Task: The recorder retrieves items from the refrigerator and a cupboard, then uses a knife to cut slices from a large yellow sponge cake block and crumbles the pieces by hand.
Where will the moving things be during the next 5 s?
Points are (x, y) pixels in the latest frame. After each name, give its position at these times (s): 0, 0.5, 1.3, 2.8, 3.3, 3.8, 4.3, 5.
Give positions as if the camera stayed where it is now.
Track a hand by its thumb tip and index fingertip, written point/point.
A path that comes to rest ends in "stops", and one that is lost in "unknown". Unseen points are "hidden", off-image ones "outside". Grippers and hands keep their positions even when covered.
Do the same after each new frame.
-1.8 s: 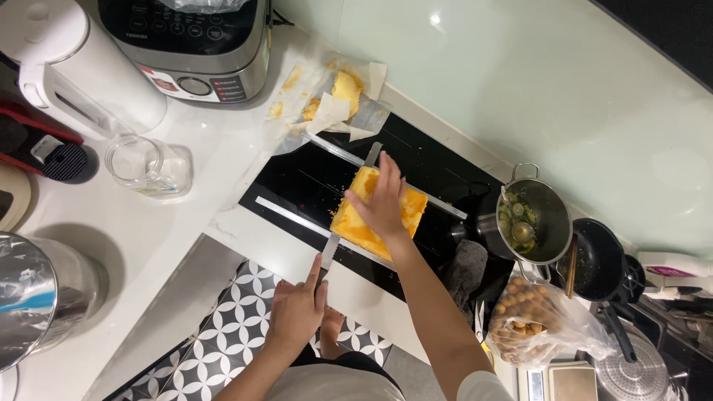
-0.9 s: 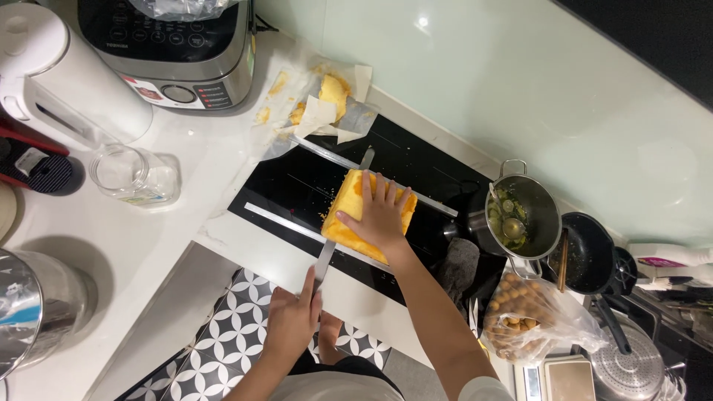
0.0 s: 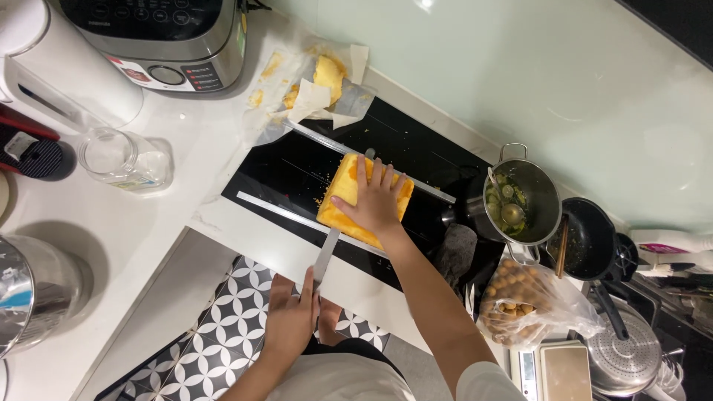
long serrated knife with wooden handle: (326, 252) (342, 242) (352, 251) (359, 258) (360, 255) (364, 257) (371, 258) (363, 254)
left hand: (321, 291)/(313, 257) (334, 281)/(327, 252) (342, 295)/(336, 264) (350, 303)/(341, 272) (350, 305)/(340, 272) (355, 302)/(348, 268) (366, 303)/(358, 271) (328, 322)/(322, 287)
right hand: (333, 200)/(363, 156) (332, 198)/(363, 155) (330, 197)/(361, 153) (356, 194)/(391, 160) (370, 203)/(406, 182) (371, 200)/(410, 182) (371, 200)/(409, 181) (426, 190)/(463, 152)

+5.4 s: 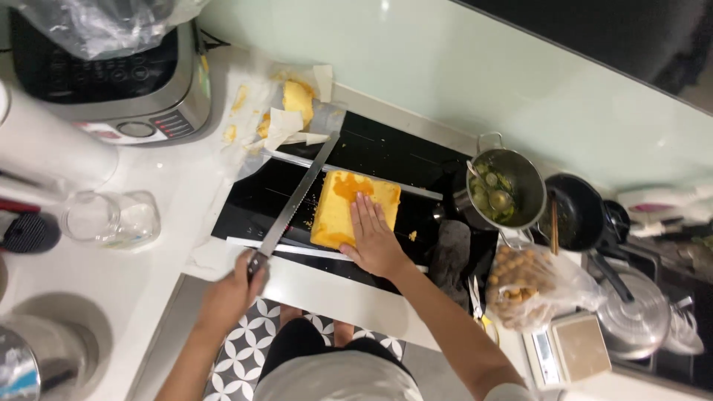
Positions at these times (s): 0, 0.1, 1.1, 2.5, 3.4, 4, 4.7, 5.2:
long serrated knife with wooden handle: (290, 208) (288, 203) (283, 180) stops
thin sponge cake crust trimming: (351, 198) (351, 198) (357, 218) (351, 205) (347, 211) (351, 218) (349, 224) (354, 218)
left hand: (262, 274)/(245, 253) (256, 256)/(243, 247) (342, 205)/(343, 203) (335, 215)/(342, 201) (330, 219)/(339, 199) (332, 224)/(347, 204) (340, 237)/(339, 207) (348, 225)/(351, 212)
right hand: (341, 246)/(358, 204) (356, 236)/(365, 199) (402, 203)/(400, 202) (361, 206)/(352, 190) (355, 222)/(349, 199) (355, 230)/(352, 205) (355, 235)/(358, 208) (360, 225)/(358, 213)

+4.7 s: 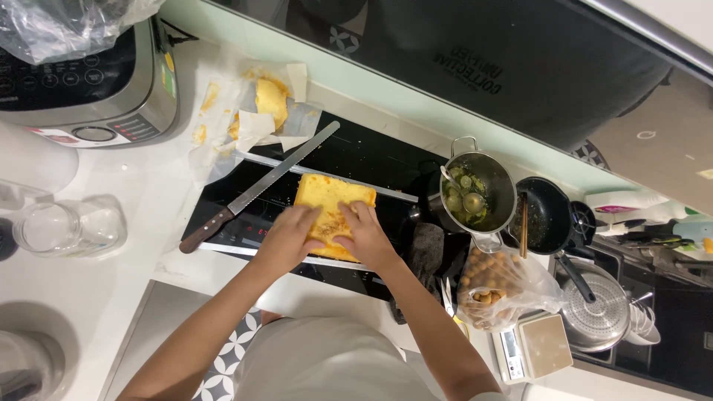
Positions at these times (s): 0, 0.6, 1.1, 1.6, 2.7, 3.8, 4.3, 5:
thin sponge cake crust trimming: (331, 228) (333, 223) (347, 221) (376, 223) outside outside outside outside
left hand: (321, 243)/(320, 212) (330, 229)/(333, 216) (351, 217)/(348, 201) (330, 236)/(329, 233) (276, 138)/(287, 93) (279, 132)/(289, 90) (281, 130)/(284, 94) (288, 103)/(289, 103)
right hand: (337, 240)/(339, 212) (342, 228)/(340, 216) (357, 206)/(354, 200) (383, 182)/(372, 190) (323, 73)/(291, 64) (328, 61)/(293, 59) (330, 64)/(296, 67) (329, 68)/(298, 59)

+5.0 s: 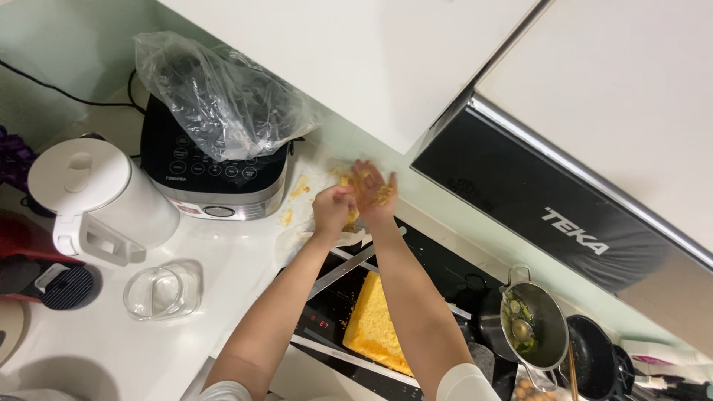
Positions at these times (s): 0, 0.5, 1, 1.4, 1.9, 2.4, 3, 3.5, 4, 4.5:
thin sponge cake crust trimming: (379, 195) (311, 200) stops
left hand: (354, 199)/(355, 198) (371, 193)/(367, 191) (364, 195)/(360, 189) (360, 203)/(358, 200) (368, 195)/(358, 193) (340, 203)/(339, 199) (335, 197)/(335, 198) (345, 203)/(336, 201) (367, 224)/(360, 198) (355, 205)/(355, 198)
right hand: (398, 176)/(370, 161) (377, 176)/(345, 177) (390, 176)/(342, 176) (401, 174)/(354, 176) (384, 176)/(343, 191) (394, 177)/(350, 184) (394, 177)/(348, 191) (389, 180)/(343, 181) (385, 182)/(346, 189) (367, 177)/(339, 192)

